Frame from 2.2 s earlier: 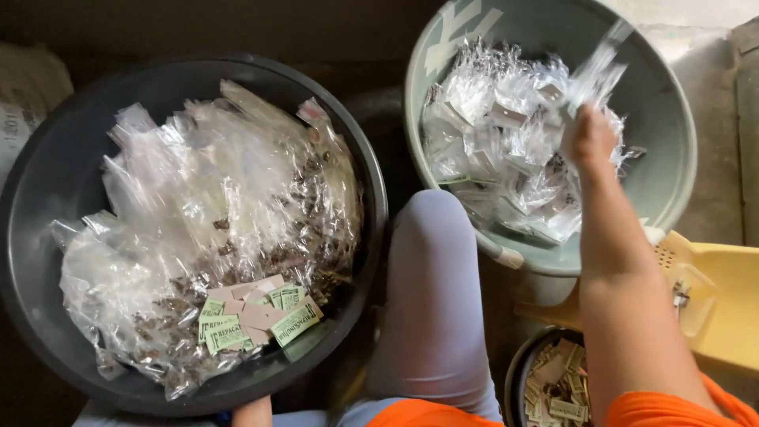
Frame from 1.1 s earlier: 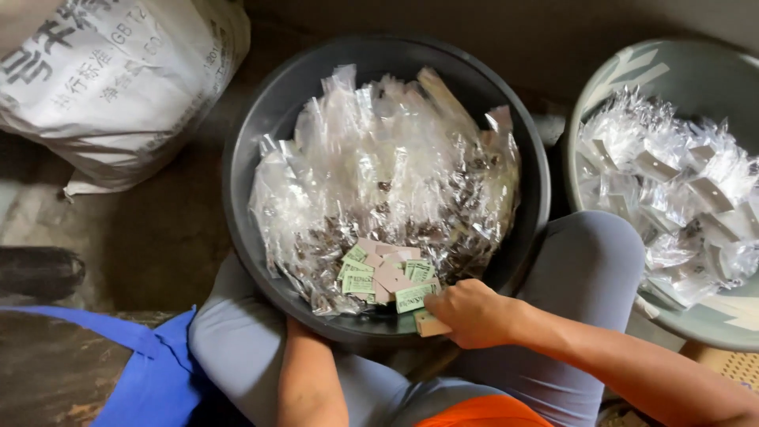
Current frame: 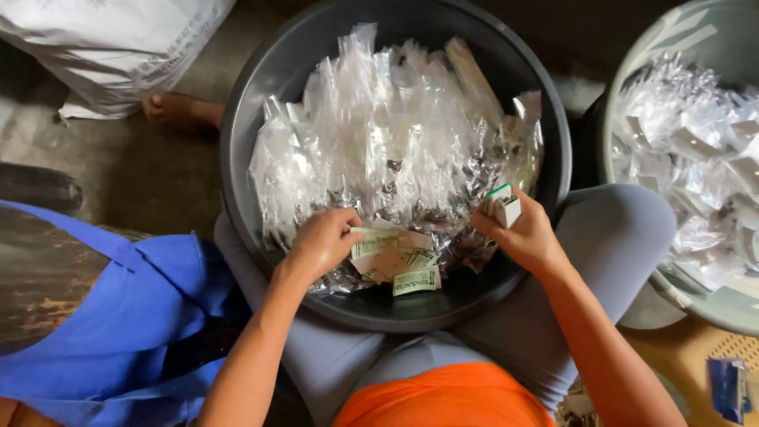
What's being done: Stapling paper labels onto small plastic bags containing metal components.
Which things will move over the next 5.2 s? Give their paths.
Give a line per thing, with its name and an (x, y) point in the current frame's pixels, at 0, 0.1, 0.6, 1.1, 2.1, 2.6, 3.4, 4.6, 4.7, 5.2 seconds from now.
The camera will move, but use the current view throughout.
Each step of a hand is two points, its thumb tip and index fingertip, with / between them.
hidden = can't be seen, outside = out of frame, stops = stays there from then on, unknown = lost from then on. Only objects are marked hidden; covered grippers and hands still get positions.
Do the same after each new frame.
green and white stapler: (503, 206) (498, 209) (489, 194) (512, 179) (591, 136) (561, 146) (593, 151) (513, 151) (526, 156) (599, 143)
green printed paper label: (375, 243) (376, 224) (441, 203) (434, 179) (544, 114) (490, 142) (515, 140) (471, 191) (464, 189) (535, 131)
bunch of small clear bags with metal parts: hidden hidden hidden hidden hidden (465, 90) (481, 179) (479, 215) (473, 214) (497, 147)
left hand: (362, 246)/(360, 236) (360, 224)/(359, 225) (410, 206)/(411, 209) (424, 171)/(422, 161) (451, 127)/(428, 138) (456, 115)/(445, 109) (492, 180)/(519, 156) (481, 200)/(475, 185) (472, 194)/(465, 179) (442, 98)/(422, 118)
right hand: (467, 224)/(483, 212) (467, 222)/(483, 213) (447, 209)/(463, 197) (462, 191)/(475, 172) (560, 128)/(581, 124) (511, 152)/(533, 138) (526, 164)/(563, 142) (518, 120)/(513, 151) (524, 125)/(519, 147) (551, 139)/(583, 136)

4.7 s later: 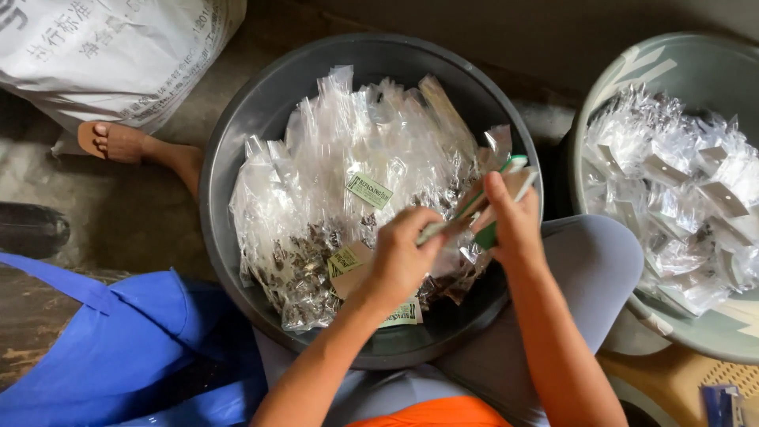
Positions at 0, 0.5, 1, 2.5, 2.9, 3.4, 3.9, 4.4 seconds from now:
green and white stapler: (498, 196) (567, 183) (532, 175) (494, 163) (532, 189) (577, 189) (565, 174) (565, 188)
green printed paper label: (441, 228) (507, 171) (476, 172) (459, 204) (482, 178) (523, 174) (491, 158) (465, 173)
bunch of small clear bags with metal parts: (451, 251) (472, 186) (465, 200) (463, 237) (456, 210) (474, 181) (476, 183) (467, 210)
left hand: (450, 232)/(442, 218) (423, 135)/(406, 153) (425, 139)/(417, 152) (462, 218)/(451, 213) (463, 177)/(451, 163) (455, 123)/(432, 133) (452, 107)/(443, 111) (488, 184)/(488, 124)
right hand: (494, 168)/(492, 187) (522, 179)/(553, 176) (495, 176)/(513, 172) (490, 137)/(489, 168) (492, 202)/(511, 178) (537, 188)/(567, 179) (519, 171)/(543, 168) (502, 190)/(539, 175)

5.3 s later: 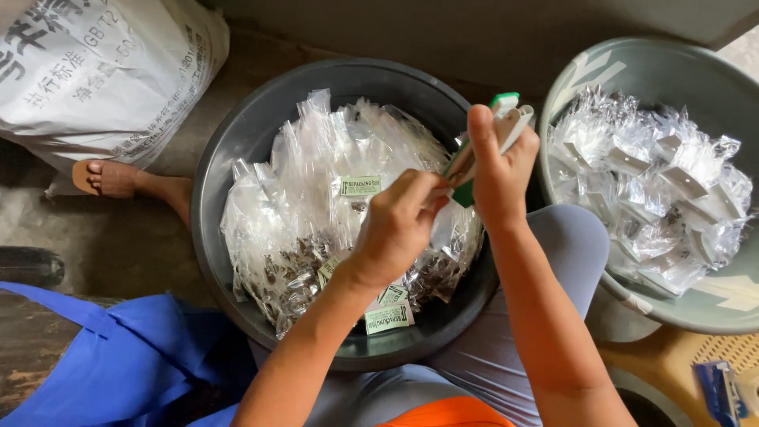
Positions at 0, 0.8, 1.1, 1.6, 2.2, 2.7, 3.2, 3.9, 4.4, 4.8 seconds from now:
green and white stapler: (489, 142) (467, 152) (522, 148) (484, 184) (465, 194) (465, 202) (469, 208) (513, 173) (561, 200) (580, 210)
green printed paper label: (444, 187) (429, 197) (407, 190) (428, 181) (416, 192) (423, 204) (418, 215) (478, 191) hidden hidden
bunch of small clear bags with metal parts: (448, 223) (441, 228) (411, 224) (423, 210) (420, 214) (418, 223) (423, 185) (474, 238) (714, 85) hidden
left hand: (451, 196)/(449, 185) (450, 202)/(433, 199) (409, 197)/(394, 191) (425, 192)/(398, 181) (394, 202)/(392, 192) (327, 156)/(344, 128) (336, 150)/(357, 155) (472, 253)/(459, 247) (370, 231)/(371, 214) (332, 204)/(330, 185)
right hand: (479, 116)/(476, 148) (454, 117)/(461, 152) (526, 114)/(508, 137) (444, 196)/(462, 182) (435, 199)/(455, 182) (437, 208)/(445, 207) (442, 226)/(453, 214) (486, 192)/(501, 176) (735, 80)/(743, 58) (578, 215)/(589, 207)

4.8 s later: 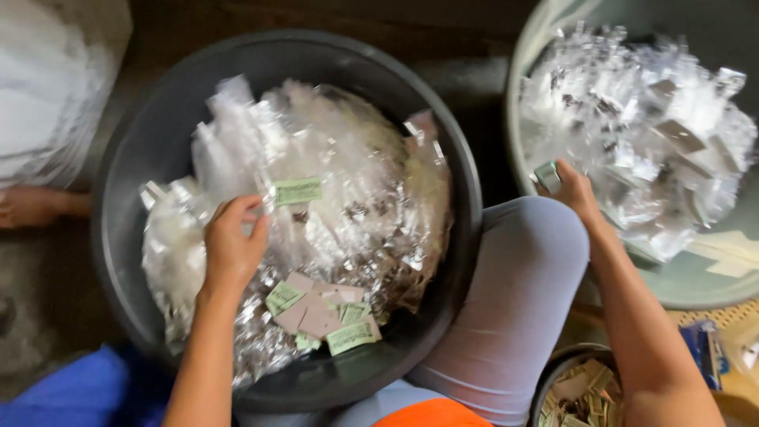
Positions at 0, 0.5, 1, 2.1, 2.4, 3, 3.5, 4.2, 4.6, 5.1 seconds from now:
green and white stapler: (548, 177) (584, 150) (517, 143) (529, 170) (501, 183) (457, 186) (450, 205) (446, 223) (451, 211) (472, 173)
green printed paper label: (298, 191) (296, 187) (485, 101) (459, 150) (442, 171) (362, 176) (361, 209) (352, 247) (363, 236) (374, 225)
bunch of small clear bags with metal parts: hidden hidden hidden (406, 123) (388, 117) (360, 209) (368, 234) (356, 273) (365, 279) (386, 261)
left hand: (265, 223)/(258, 201) (288, 196)/(286, 197) (426, 157)/(422, 149) (394, 156)/(384, 142) (366, 135)/(366, 137) (360, 232)/(309, 189) (348, 301)/(320, 219) (357, 310)/(345, 239) (364, 285)/(359, 254) (377, 227)/(367, 223)
right hand: (546, 183)/(557, 173) (540, 164)/(557, 148) (479, 145)/(506, 133) (478, 173)/(499, 164) (468, 191)/(483, 176) (406, 191)/(428, 183) (399, 220)/(421, 202) (397, 245)/(418, 217) (390, 229)/(413, 206) (454, 149)/(465, 140)

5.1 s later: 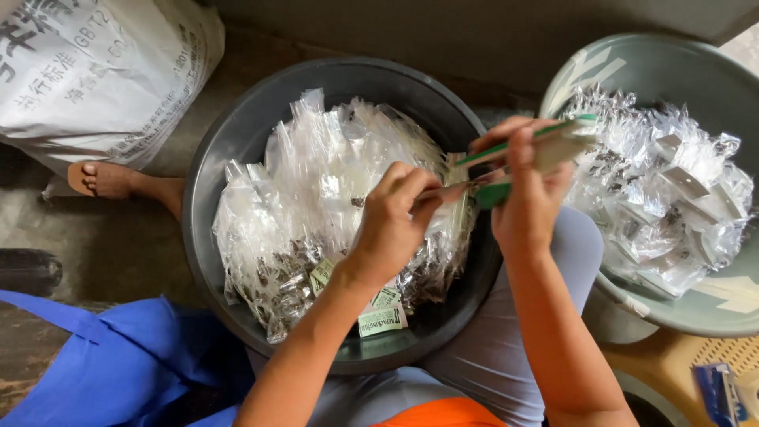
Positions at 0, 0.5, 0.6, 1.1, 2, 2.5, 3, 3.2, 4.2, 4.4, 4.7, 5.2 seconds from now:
green and white stapler: (531, 152) (525, 141) (558, 137) (624, 143) (556, 165) (539, 176) (524, 183) (521, 185) (513, 178) (538, 181) (544, 189) (544, 192)
green printed paper label: (441, 193) (462, 163) (469, 157) (550, 126) (457, 171) (452, 190) (440, 190) (431, 191) (455, 175) (480, 170) (486, 180) (478, 182)
bunch of small clear bags with metal parts: (448, 223) (460, 195) (461, 181) (508, 157) (446, 199) (432, 230) (427, 231) (421, 234) (420, 211) (449, 192) (450, 201) (452, 207)
left hand: (443, 196)/(439, 187) (470, 173)/(457, 165) (468, 166)/(459, 155) (473, 201)/(443, 198) (451, 202)/(412, 154) (443, 207)/(423, 137) (424, 215)/(432, 185) (422, 212)/(401, 157) (406, 180)/(401, 165) (340, 186)/(332, 203) (335, 209)/(331, 221) (331, 188)/(327, 191)
right hand: (520, 129)/(527, 127) (526, 110)/(515, 120) (546, 106)/(540, 117) (576, 147)/(599, 134) (498, 180)/(516, 157) (486, 197)/(494, 183) (473, 199)/(492, 183) (465, 198)/(488, 184) (466, 190)/(491, 170) (505, 188)/(517, 172) (513, 193)/(527, 181) (505, 198)/(521, 186)

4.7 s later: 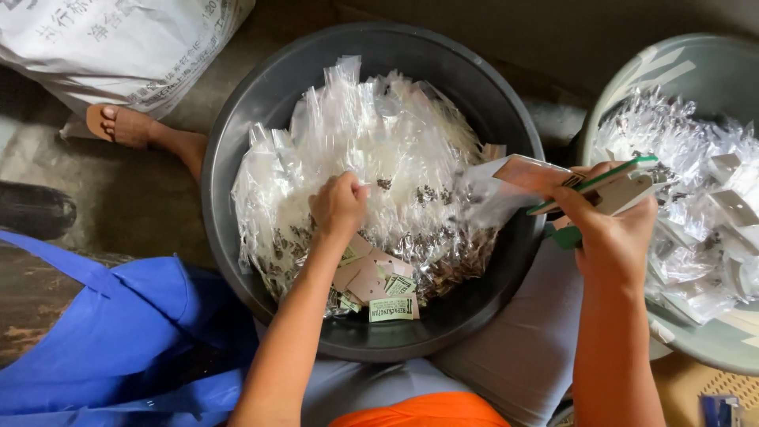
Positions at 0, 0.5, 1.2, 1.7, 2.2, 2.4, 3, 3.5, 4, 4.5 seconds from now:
green and white stapler: (601, 193) (601, 196) (531, 165) (552, 173) (558, 167) (577, 144) (521, 142) (551, 140) (504, 135) (513, 179)
green printed paper label: (536, 176) (528, 177) (439, 143) (460, 174) (479, 162) (470, 173) (455, 176) (439, 163) (453, 185) (452, 165)
bunch of small clear bags with metal parts: (492, 193) (494, 199) (449, 187) (462, 209) (459, 215) (459, 218) (450, 209) (435, 207) (461, 217) (439, 205)
left hand: (362, 186)/(356, 197) (361, 163)/(357, 166) (457, 203)/(447, 186) (480, 188)/(487, 150) (472, 181)/(488, 171) (481, 177)/(477, 158) (460, 182)/(447, 180) (434, 175)/(426, 171) (468, 191)/(458, 186) (448, 174)/(420, 157)
right hand: (565, 193)/(583, 183) (556, 197)/(576, 186) (483, 172)/(506, 155) (491, 187)/(523, 173) (492, 167)/(528, 159) (569, 115)/(554, 127) (509, 112)/(506, 142) (562, 114)/(540, 126) (499, 101)/(496, 137) (469, 187)/(488, 175)

